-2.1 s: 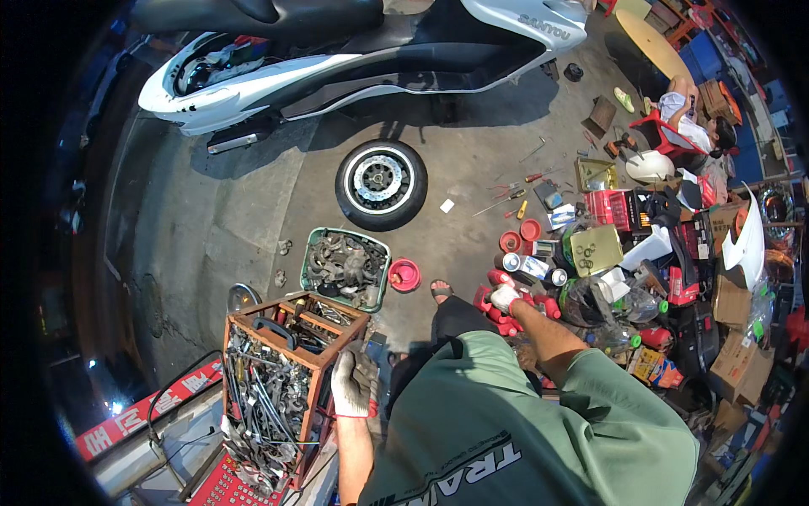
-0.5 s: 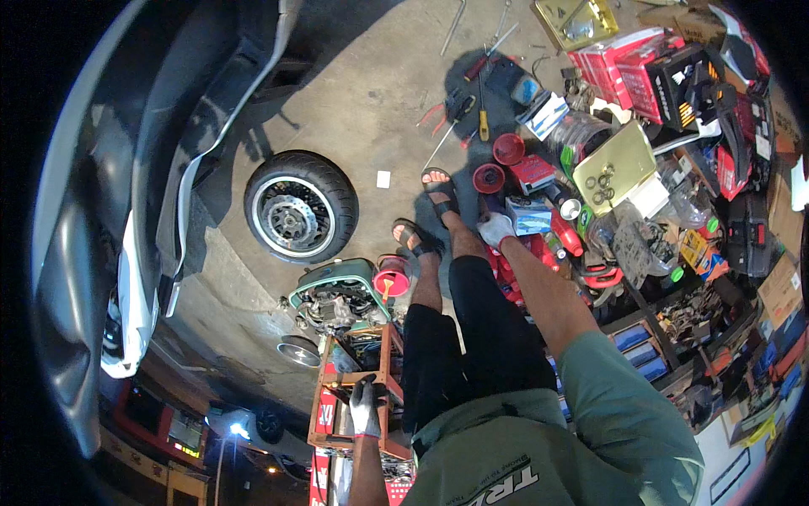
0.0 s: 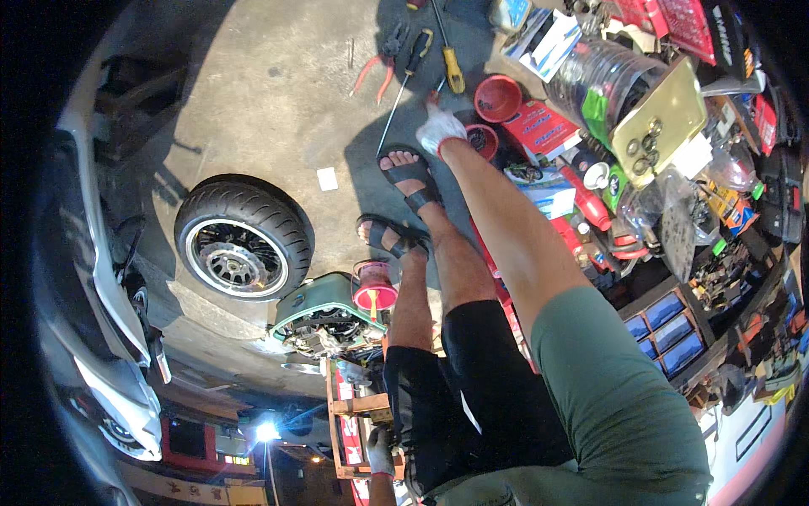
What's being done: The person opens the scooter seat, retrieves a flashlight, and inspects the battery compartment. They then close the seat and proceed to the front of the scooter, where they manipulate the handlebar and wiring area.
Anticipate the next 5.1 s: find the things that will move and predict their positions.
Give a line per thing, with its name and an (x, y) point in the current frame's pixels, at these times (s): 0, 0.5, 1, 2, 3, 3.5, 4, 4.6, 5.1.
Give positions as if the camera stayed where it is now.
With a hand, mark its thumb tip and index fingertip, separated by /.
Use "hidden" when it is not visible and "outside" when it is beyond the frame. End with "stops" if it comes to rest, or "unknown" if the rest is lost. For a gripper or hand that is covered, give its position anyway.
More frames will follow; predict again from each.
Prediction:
small metal bit with orange collar: (437, 90) hidden hidden hidden hidden hidden hidden (151, 469) (148, 471)
left hand: (383, 430)/(388, 425) (369, 427)/(374, 423) (337, 432)/(339, 421) (405, 439)/(407, 428) (350, 408)/(352, 401) (295, 408)/(296, 402) (187, 453)/(184, 447) (152, 462)/(151, 459) (146, 461)/(149, 459)
right hand: (427, 129)/(431, 114) (413, 182)/(425, 168) (513, 228)/(517, 217) (517, 141)/(533, 147) (189, 374)/(195, 368) (163, 373)/(164, 360) (138, 400)/(137, 390) (150, 463)/(150, 459) (149, 462)/(148, 456)

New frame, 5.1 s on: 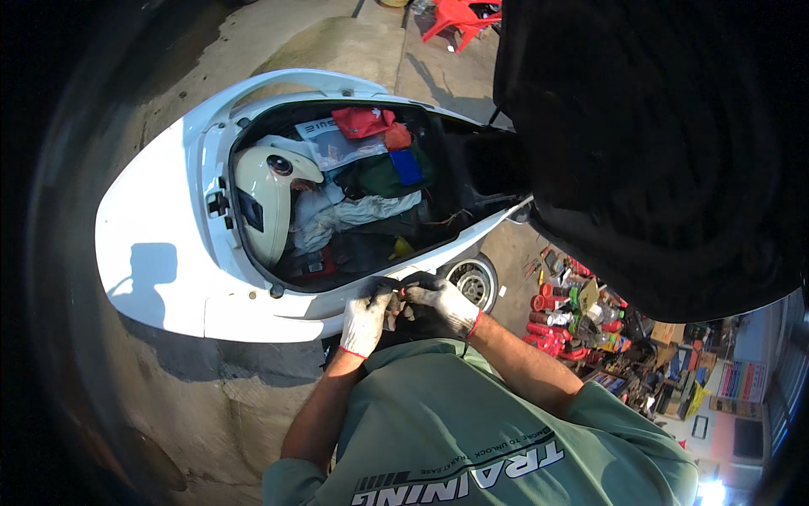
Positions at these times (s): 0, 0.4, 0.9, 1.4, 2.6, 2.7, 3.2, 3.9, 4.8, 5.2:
left hand: (389, 287)/(397, 292) (392, 284)/(396, 278) (386, 287)/(384, 276) (363, 277)/(361, 270) (351, 260)/(341, 250) (353, 261)/(342, 251) (337, 268)/(326, 259) (434, 272)/(424, 269) (513, 276)/(507, 279) (579, 265)/(574, 266)
right hand: (409, 291)/(399, 289) (410, 290)/(401, 287) (472, 330)/(469, 334) (472, 343)/(470, 345) (421, 409)/(416, 410) (425, 410)/(420, 411) (421, 408)/(417, 406) (453, 401)/(446, 400) (533, 363)/(528, 365) (574, 317)/(570, 316)

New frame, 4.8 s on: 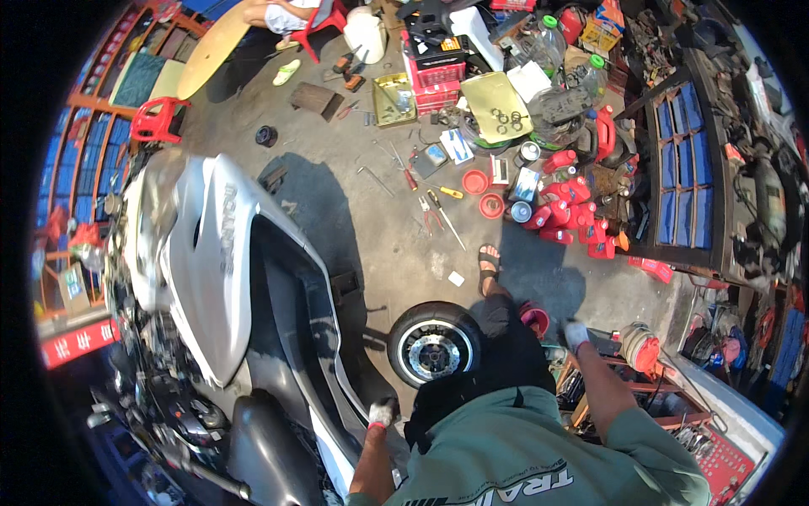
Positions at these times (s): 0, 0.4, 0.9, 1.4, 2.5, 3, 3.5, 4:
black plastic cover panel: (426, 163) (426, 163) (426, 163) (434, 164) (413, 177) (449, 198) (488, 225) (581, 250)
small metal bit with orange collar: hidden hidden hidden hidden hidden (474, 211) (510, 240) (583, 269)
left hand: (389, 392)/(392, 398) (391, 262)/(393, 268) (418, 180)/(414, 185) (421, 166)/(415, 168) (401, 190)/(401, 190) (434, 220)/(431, 219) (456, 213)/(456, 213) (565, 220)/(566, 211)
right hand: (557, 322)/(556, 327) (503, 261)/(498, 267) (477, 256)/(470, 262) (449, 197)/(454, 197) (459, 189)/(461, 190) (459, 213)/(464, 212) (499, 248)/(501, 250) (573, 269)/(569, 270)

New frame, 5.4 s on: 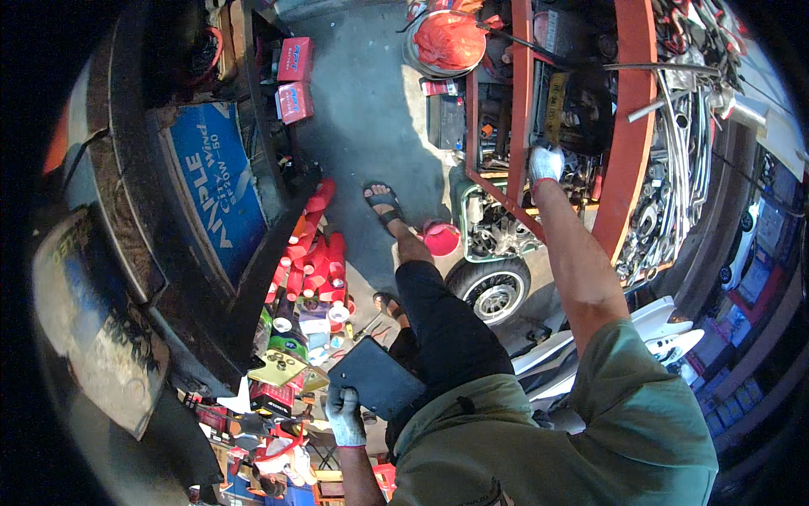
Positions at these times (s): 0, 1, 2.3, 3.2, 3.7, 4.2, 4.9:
black plastic cover panel: (375, 378) (374, 376) (369, 391) (477, 382) (525, 353) (602, 316) (679, 308)
black flashlight: hidden hidden (537, 264) (581, 436) (566, 431) (624, 366) (679, 345)
left hand: (351, 390)/(346, 381) (352, 385)/(348, 377) (347, 404)/(333, 385) (464, 388)/(472, 372) (520, 354)/(532, 336) (606, 312)/(614, 296) (687, 302)/(688, 292)
right hand: (541, 142)/(542, 142) (604, 130)/(621, 144) (535, 288)/(534, 262) (577, 448)/(586, 424) (575, 435)/(569, 422) (629, 369)/(627, 362) (678, 351)/(678, 344)

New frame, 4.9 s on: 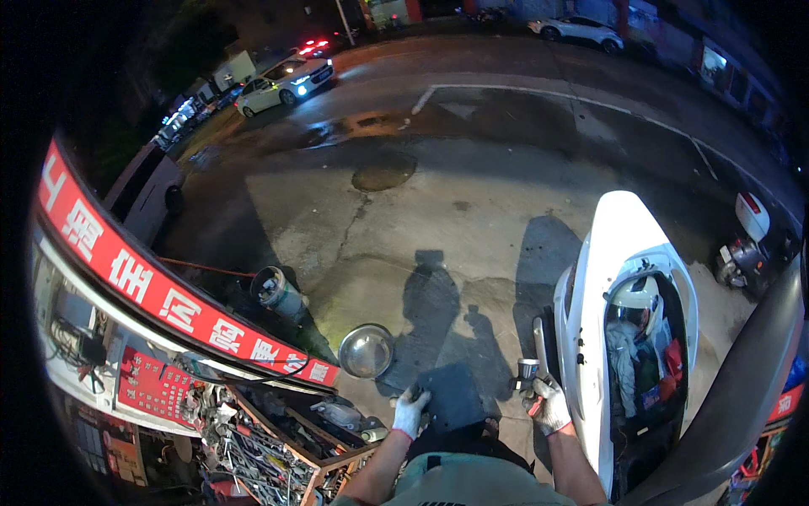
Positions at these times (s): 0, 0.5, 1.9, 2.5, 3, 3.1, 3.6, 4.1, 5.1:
black plastic cover panel: (450, 397) (485, 329) (597, 363) (642, 377) (655, 390) (655, 399) (655, 428) (648, 478) (627, 504)
black flashlight: (528, 378) (569, 325) (592, 448) (629, 429) (619, 426) (626, 437) (644, 455) (648, 445) (605, 467)
left hand: (430, 395)/(427, 383) (469, 315)/(471, 309) (592, 342)/(598, 337) (640, 363)/(648, 352) (655, 376)/(660, 371) (655, 384)/(660, 378) (655, 416)/(661, 412) (648, 470)/(654, 464) (632, 493)/(631, 491)
right hand: (537, 382)/(532, 374) (569, 339)/(572, 324) (589, 458)/(592, 454) (630, 440)/(624, 435) (633, 434)/(625, 431) (638, 443)/(630, 441) (657, 460)/(648, 463) (661, 448)/(645, 453) (612, 472)/(603, 474)

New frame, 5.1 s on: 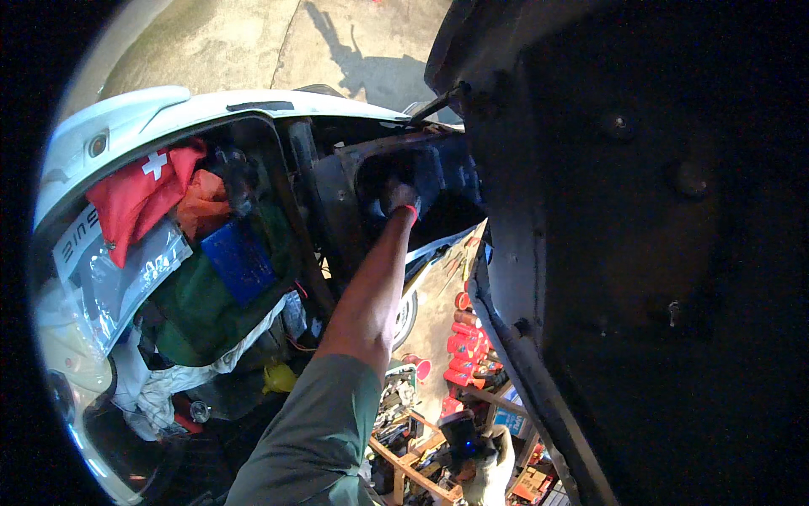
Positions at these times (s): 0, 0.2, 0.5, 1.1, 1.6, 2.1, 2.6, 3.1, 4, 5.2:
black flashlight: (464, 439) (463, 418) (470, 402) (459, 410) (462, 410) (459, 407) (459, 404) (453, 406) (458, 391) (459, 397)
left hand: (407, 176)/(398, 171) (400, 171)/(387, 163) (406, 176)/(387, 162) (401, 174)/(388, 162) (406, 179)/(391, 169) (396, 171)/(386, 172) (389, 175)/(384, 177) (380, 175)/(382, 176) (393, 194)/(387, 191) (400, 194)/(388, 179)
right hand: (483, 440)/(473, 437) (488, 442)/(478, 416) (506, 418)/(501, 399) (482, 430)/(471, 407) (482, 429)/(471, 411) (486, 427)/(475, 407) (480, 433)/(462, 418) (476, 429)/(471, 407) (489, 406)/(466, 404) (482, 410)/(465, 407)

